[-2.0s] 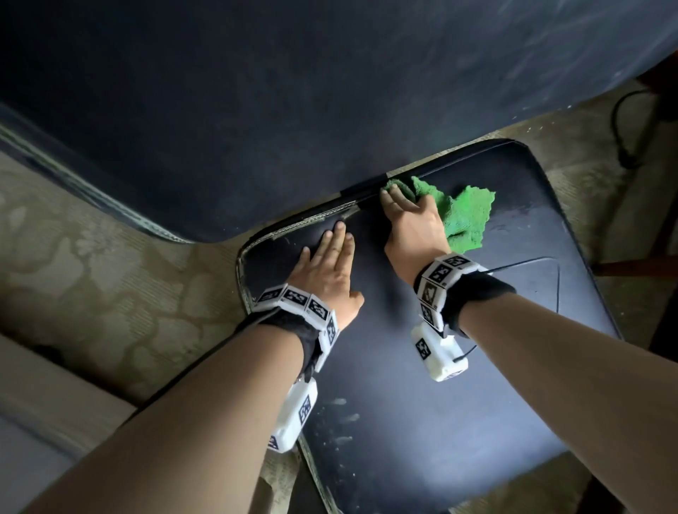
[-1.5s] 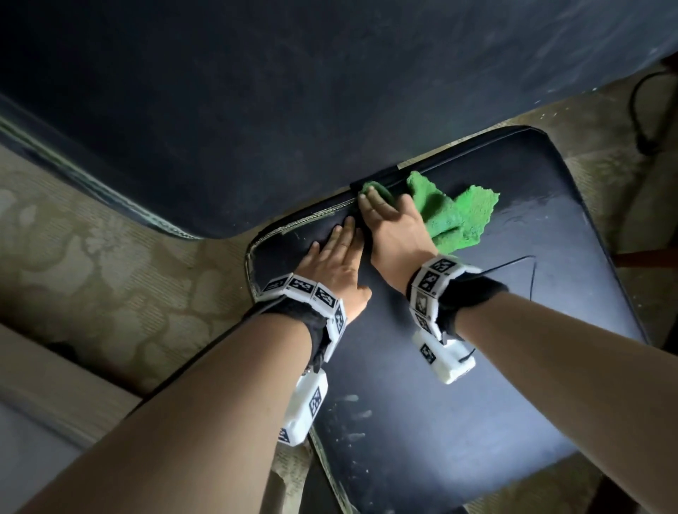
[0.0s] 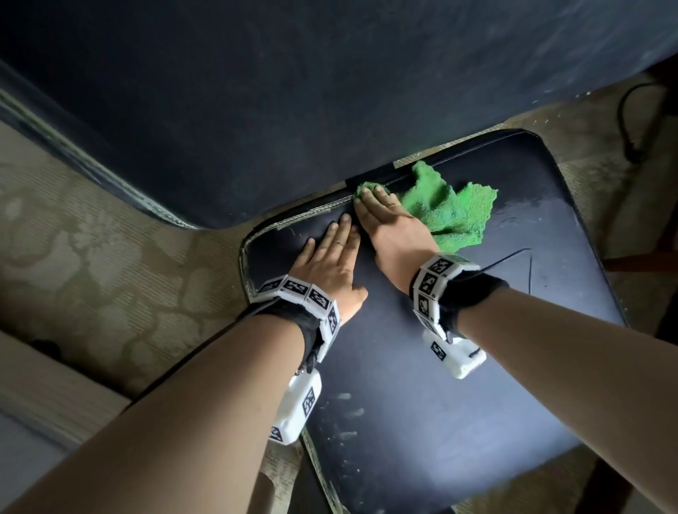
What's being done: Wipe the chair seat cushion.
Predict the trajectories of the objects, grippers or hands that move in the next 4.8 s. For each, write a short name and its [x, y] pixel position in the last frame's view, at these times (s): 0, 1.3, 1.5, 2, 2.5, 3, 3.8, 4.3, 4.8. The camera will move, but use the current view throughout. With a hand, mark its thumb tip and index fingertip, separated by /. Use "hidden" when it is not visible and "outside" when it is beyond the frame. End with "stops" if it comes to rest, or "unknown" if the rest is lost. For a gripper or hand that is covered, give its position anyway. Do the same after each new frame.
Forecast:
green cleaning cloth: [445, 209] [427, 212] [431, 208] [424, 210] [412, 213] [391, 213] [381, 214] [364, 218] [360, 218]
left hand: [358, 283]/[355, 223] [336, 288]/[326, 229] [335, 288]/[323, 231] [336, 289]/[323, 232] [316, 287]/[306, 239] [309, 291]/[306, 244] [294, 308]/[291, 253] [296, 312]/[290, 256] [299, 314]/[292, 257]
right hand: [375, 227]/[360, 190] [348, 227]/[333, 195] [368, 220]/[342, 189] [361, 223]/[338, 189] [341, 228]/[322, 192] [316, 237]/[301, 204] [342, 242]/[308, 207] [324, 248]/[292, 215] [324, 252]/[290, 222]

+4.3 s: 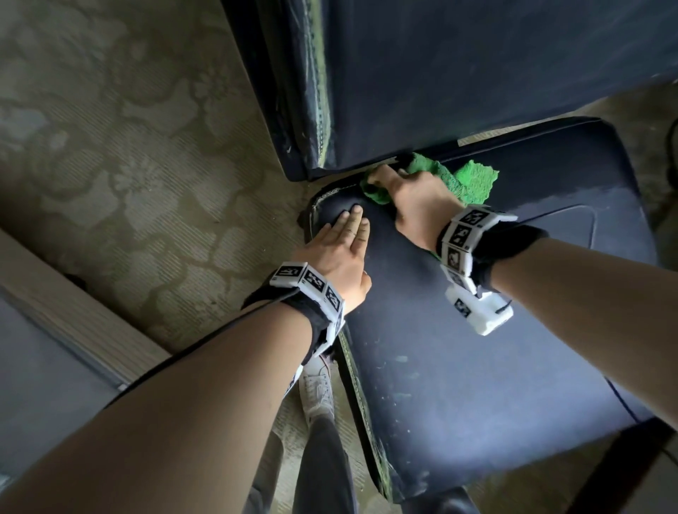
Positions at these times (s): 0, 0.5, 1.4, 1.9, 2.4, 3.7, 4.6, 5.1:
green cleaning cloth: [449, 181] [445, 180] [405, 185] [405, 196] [391, 201] [402, 265] [464, 412] [470, 479]
black leather swivel chair: [489, 297] [489, 297] [489, 297] [489, 297] [489, 297] [493, 296] [521, 332] [521, 361]
left hand: [363, 265]/[363, 212] [364, 268]/[364, 213] [357, 289]/[351, 229] [280, 260]/[292, 222] [298, 261]/[309, 242] [285, 276]/[332, 220] [307, 353]/[328, 303] [333, 414]/[347, 363]
right hand: [402, 206]/[374, 171] [401, 210]/[371, 177] [353, 220]/[315, 189] [344, 218]/[315, 184] [354, 252]/[309, 225] [445, 257]/[429, 233] [503, 396]/[495, 377] [446, 495]/[467, 482]

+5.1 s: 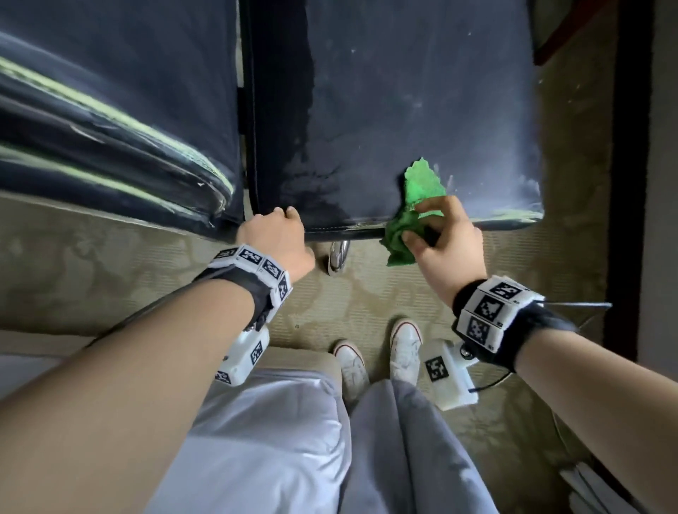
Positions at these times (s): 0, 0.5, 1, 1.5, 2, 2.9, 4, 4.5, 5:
green cleaning cloth: [414, 210] [413, 233] [413, 233] [435, 245] [441, 240] [497, 236] [452, 233] [469, 227] [534, 219]
black leather swivel chair: [392, 95] [405, 114] stops
left hand: [296, 242]/[289, 206] [350, 238]/[345, 190] [353, 240]/[350, 193] [354, 240]/[351, 194] [356, 240]/[354, 195] [378, 242]/[378, 188] [425, 223]/[440, 172] [423, 224]/[437, 174] [454, 213]/[456, 162]
right hand: [407, 236]/[414, 213] [392, 233]/[399, 225] [417, 220]/[417, 220] [455, 213]/[458, 211] [468, 192]/[471, 191] [520, 203]/[520, 206] [479, 189]/[484, 199] [503, 188]/[509, 194] [574, 198]/[575, 194]

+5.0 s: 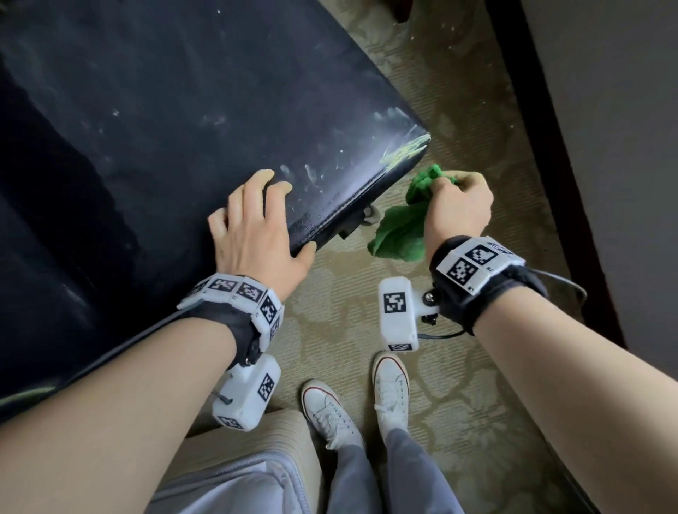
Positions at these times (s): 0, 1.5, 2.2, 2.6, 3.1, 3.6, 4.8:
green cleaning cloth: [408, 217] [412, 183] [422, 161] [428, 148] [420, 168] [424, 139] [438, 146]
black leather swivel chair: [185, 132] [198, 104] [214, 91] [208, 89] stops
left hand: [311, 248]/[284, 190] [364, 202]/[361, 125] [409, 162]/[407, 101] [405, 165]/[408, 103] [406, 162]/[408, 102] [405, 161]/[409, 100] [404, 158]/[394, 84]
right hand: [438, 180]/[439, 174] [437, 131]/[435, 134] [429, 152]/[429, 140] [436, 138]/[438, 129] [437, 147]/[437, 147] [432, 147]/[427, 138] [451, 130]/[447, 119]

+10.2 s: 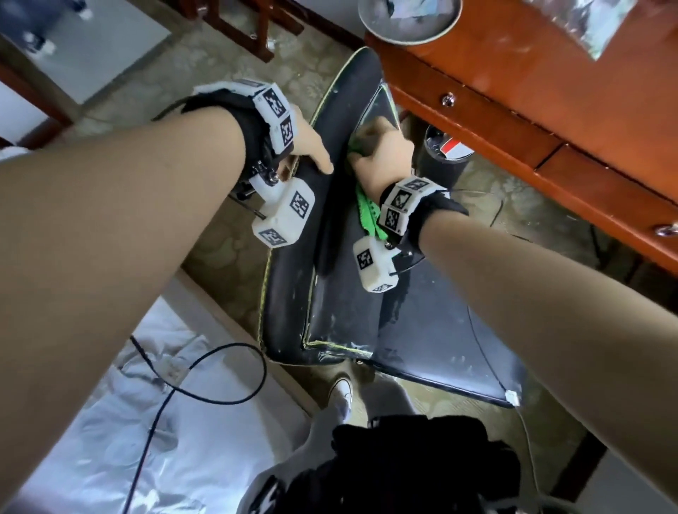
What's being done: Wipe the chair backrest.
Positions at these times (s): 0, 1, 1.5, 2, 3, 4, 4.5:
green cleaning cloth: [367, 203] [373, 177] [384, 156] [383, 146] [383, 145] [371, 189] [355, 300]
black leather swivel chair: hidden hidden hidden [448, 266] [449, 258] [449, 289] [406, 334]
right hand: [356, 153]/[359, 142] [365, 130]/[358, 131] [376, 85]/[385, 84] [379, 109]/[376, 98] [378, 81]/[376, 83] [359, 145]/[353, 139] [330, 257]/[330, 254]

